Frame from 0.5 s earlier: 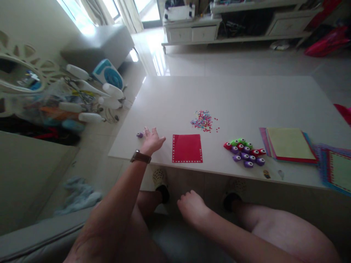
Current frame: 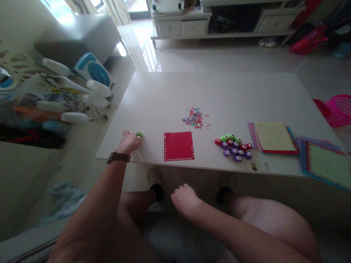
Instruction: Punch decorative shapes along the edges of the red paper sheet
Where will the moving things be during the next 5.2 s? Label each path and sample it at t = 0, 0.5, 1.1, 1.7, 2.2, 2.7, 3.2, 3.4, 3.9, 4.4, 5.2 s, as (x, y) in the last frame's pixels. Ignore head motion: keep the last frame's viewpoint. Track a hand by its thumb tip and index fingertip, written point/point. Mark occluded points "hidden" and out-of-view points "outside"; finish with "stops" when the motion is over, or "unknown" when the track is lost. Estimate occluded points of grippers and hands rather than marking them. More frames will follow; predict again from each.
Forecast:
red paper sheet: (179, 145) (179, 145) (179, 145) (179, 145) (179, 145) (179, 146) (179, 152) (181, 151) (184, 152) stops
purple craft punch: hidden hidden (169, 144) (189, 156) (190, 170) (206, 159) (204, 158) stops
right hand: (177, 202)/(177, 203) (180, 196)/(179, 195) (190, 166)/(190, 165) (194, 158)/(187, 149) (194, 172)/(182, 166) (207, 161)/(207, 159) (202, 161)/(201, 156) (203, 157)/(199, 153) (203, 158)/(202, 155) (204, 157)/(203, 154) (202, 153)/(203, 155)

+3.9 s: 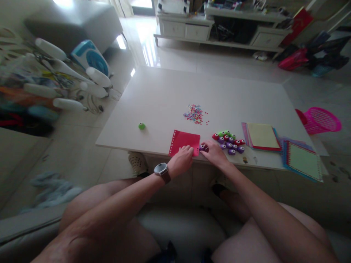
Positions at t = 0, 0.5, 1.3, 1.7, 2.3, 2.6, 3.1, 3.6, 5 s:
left hand: (190, 157)/(193, 157) (190, 157)/(193, 157) (189, 158)/(194, 152) (189, 159)/(195, 153) (189, 158)/(196, 150) (190, 158)/(200, 146) (188, 156)/(197, 144) (186, 156)/(192, 144) (187, 159)/(192, 152)
right hand: (201, 151)/(200, 148) (202, 150)/(201, 147) (201, 146)/(201, 148) (199, 147)/(199, 147) (199, 146)/(198, 147) (199, 147)/(198, 147) (200, 145)/(201, 145) (206, 145)/(205, 143) (202, 140)/(197, 134)

